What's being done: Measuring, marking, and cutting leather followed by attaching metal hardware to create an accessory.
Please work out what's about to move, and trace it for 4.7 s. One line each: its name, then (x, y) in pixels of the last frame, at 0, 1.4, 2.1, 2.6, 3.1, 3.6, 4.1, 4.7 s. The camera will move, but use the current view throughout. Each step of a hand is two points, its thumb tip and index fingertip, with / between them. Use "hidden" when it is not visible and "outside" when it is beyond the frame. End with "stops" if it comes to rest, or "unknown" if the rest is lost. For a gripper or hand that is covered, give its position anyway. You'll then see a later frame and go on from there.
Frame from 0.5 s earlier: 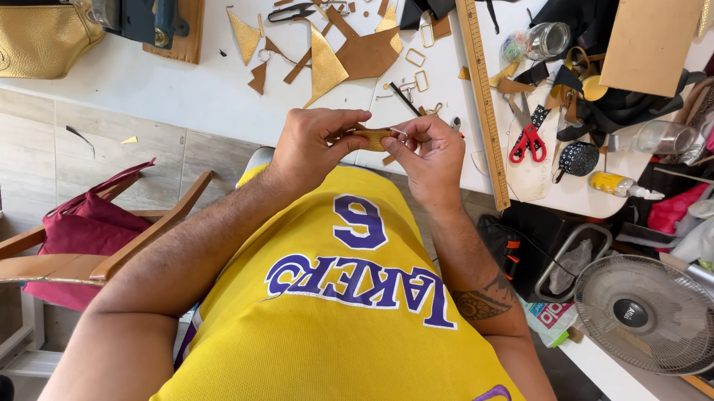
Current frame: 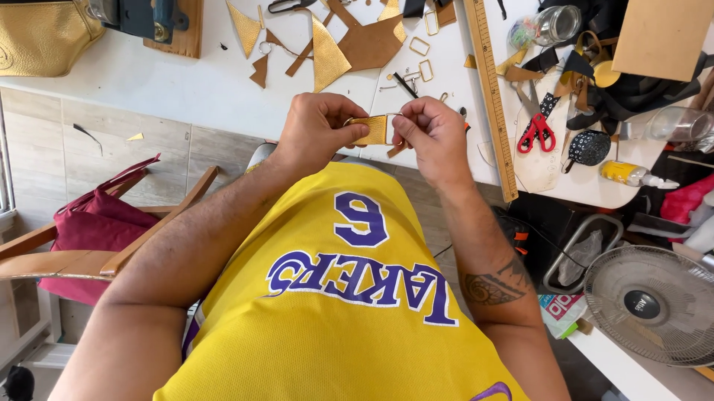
gold leather tab with metal clasp and ring: (371, 129) (371, 109) (376, 131) (362, 112) (362, 113) (340, 114) (354, 115) (349, 108)
left hand: (364, 130)/(366, 116) (369, 115)/(369, 100) (359, 136)/(367, 131) (332, 111)/(354, 87) (354, 108)/(354, 90) (334, 111)/(334, 101) (347, 112)/(344, 104) (343, 112)/(340, 97)
right hand: (391, 119)/(396, 121) (376, 105)/(401, 100) (378, 127)/(375, 117) (369, 123)/(382, 108) (366, 117)/(376, 101) (353, 113)/(356, 111) (364, 117)/(369, 116) (355, 121)/(356, 109)

